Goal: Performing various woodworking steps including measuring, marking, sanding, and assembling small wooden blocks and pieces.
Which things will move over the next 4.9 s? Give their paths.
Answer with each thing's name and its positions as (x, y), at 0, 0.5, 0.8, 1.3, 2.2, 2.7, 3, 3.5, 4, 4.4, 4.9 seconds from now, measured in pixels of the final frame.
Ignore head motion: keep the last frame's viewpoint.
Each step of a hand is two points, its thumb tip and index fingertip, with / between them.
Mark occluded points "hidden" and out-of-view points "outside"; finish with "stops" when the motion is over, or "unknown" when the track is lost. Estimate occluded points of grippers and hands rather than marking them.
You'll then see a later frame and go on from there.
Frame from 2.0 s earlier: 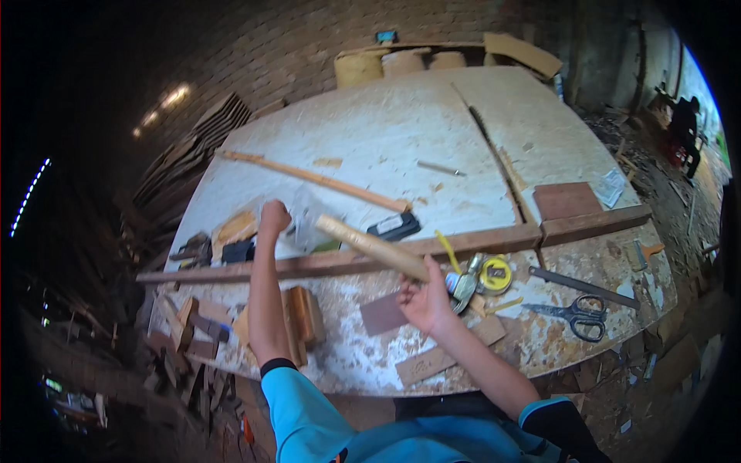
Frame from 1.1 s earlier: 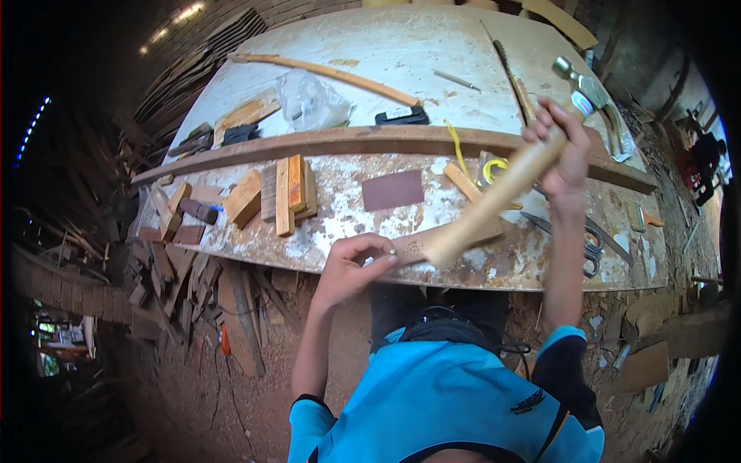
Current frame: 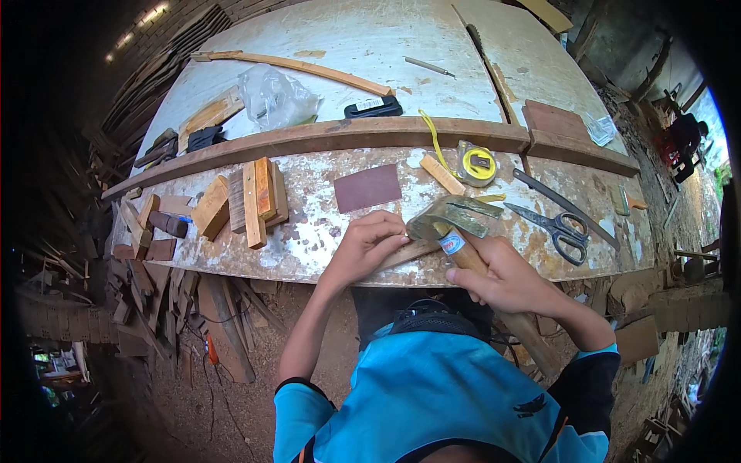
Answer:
claw hammer with wooden handle: (477, 266) (467, 262) (466, 264) (471, 267) (508, 246) (508, 247) (507, 248) (506, 241) (504, 232) (493, 224) (513, 220)
small metal nail: (405, 234) hidden hidden hidden (436, 213) stops
left hand: (403, 241)/(407, 234) (403, 244)/(405, 234) (405, 244)/(406, 236) (403, 241)/(406, 233) (428, 214)/(430, 211) (429, 215)/(432, 211) stops
right hand: (453, 275)/(448, 242) (445, 272)/(440, 240) (449, 266)/(444, 226) (448, 274)/(439, 228) (490, 218)/(484, 222) stops

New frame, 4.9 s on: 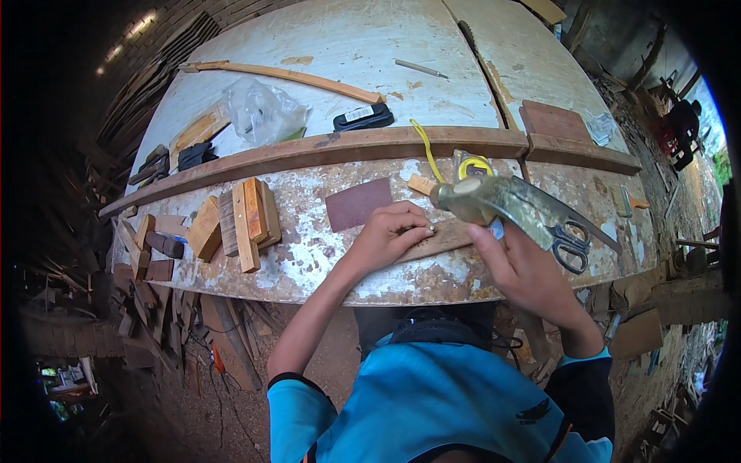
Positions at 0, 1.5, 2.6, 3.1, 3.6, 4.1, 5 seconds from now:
claw hammer with wooden handle: (509, 241) (502, 241) (478, 229) (485, 221) (508, 239) (496, 244) (499, 238)
right hand: (474, 237)/(469, 227) (469, 227)/(467, 216) (454, 186)/(452, 186) (467, 176)/(458, 183) (452, 219)/(462, 209) (443, 235)/(456, 223) (481, 154)/(449, 198)

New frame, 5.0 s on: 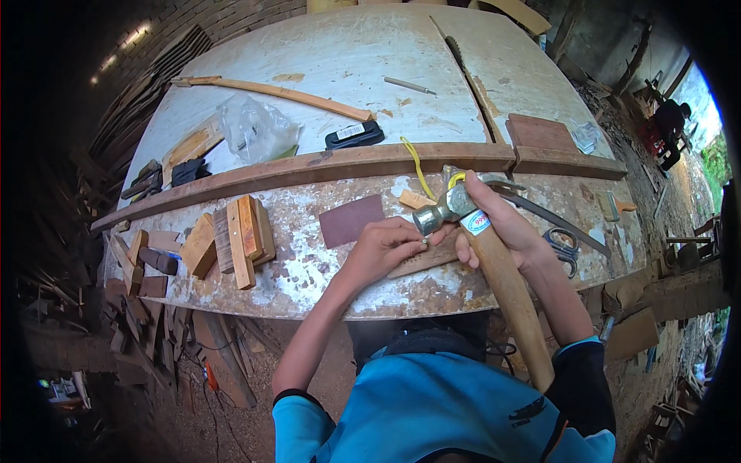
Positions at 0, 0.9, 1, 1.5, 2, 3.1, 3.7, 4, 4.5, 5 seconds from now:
claw hammer with wooden handle: (489, 249) (491, 246) (483, 255) (489, 250) (493, 251) (472, 258) stops
right hand: (469, 170)/(439, 213) (428, 229)/(444, 221) (423, 235)/(440, 231) (431, 241)/(435, 231) (425, 251)/(445, 235) (437, 211)/(440, 224) (439, 207)/(441, 222) unknown

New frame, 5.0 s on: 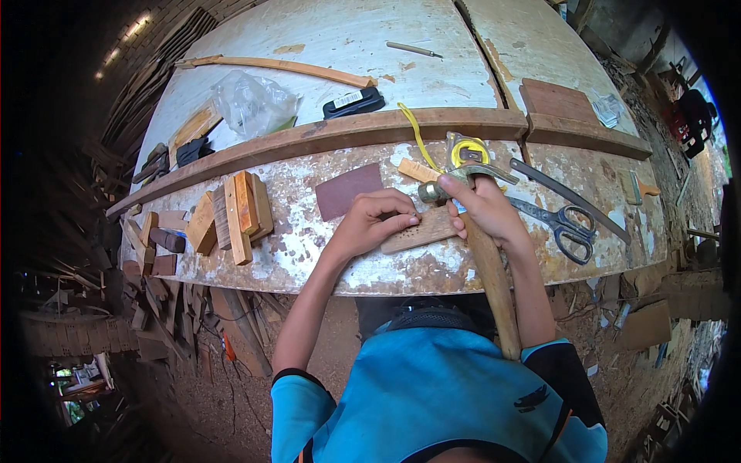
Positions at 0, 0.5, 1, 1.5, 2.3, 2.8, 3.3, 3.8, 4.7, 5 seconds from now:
claw hammer with wooden handle: (478, 235) (478, 234) (480, 236) (503, 235) (484, 240) (479, 242) (485, 240) (472, 249) (484, 233) (484, 234)
right hand: (440, 178)/(445, 196) (439, 177)/(445, 195) (441, 178)/(445, 197) (443, 206)/(463, 193) (419, 227)/(439, 216) (423, 227)/(426, 213) (421, 230)/(444, 203) (420, 238)/(431, 225) (439, 199)/(446, 202) (439, 197)/(447, 195)

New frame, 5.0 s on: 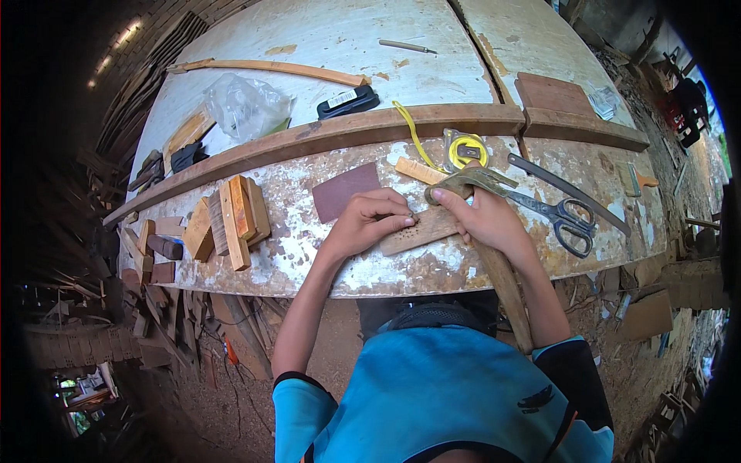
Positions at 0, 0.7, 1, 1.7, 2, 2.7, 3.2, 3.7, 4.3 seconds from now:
claw hammer with wooden handle: (484, 231) (484, 232) (484, 231) (485, 235) (475, 236) (477, 234) (485, 235) (468, 237) (485, 228)
right hand: (437, 196)/(445, 194) (436, 195)/(448, 196) (434, 191)/(450, 197) (425, 216)/(444, 207) (415, 225)/(429, 213) (418, 227)/(426, 215) (416, 231)/(420, 216) (414, 235)/(409, 219) (408, 225)/(417, 213)

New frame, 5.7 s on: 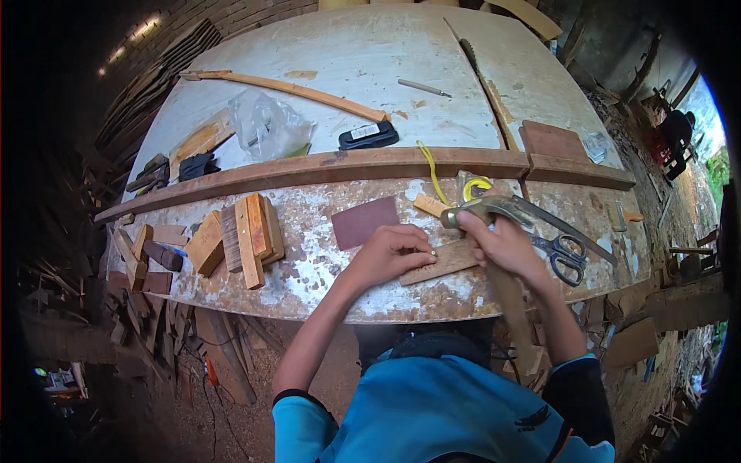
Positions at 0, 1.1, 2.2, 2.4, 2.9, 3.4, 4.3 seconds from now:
claw hammer with wooden handle: (497, 257) (489, 268) (508, 260) (503, 260) (503, 258) (495, 266) (519, 263)
right hand: (457, 222)/(465, 228) (454, 216)/(458, 241) (448, 249)/(465, 239) (449, 258)/(460, 251) (450, 253)/(464, 238) (451, 261)/(459, 245) (490, 222)/(499, 224)

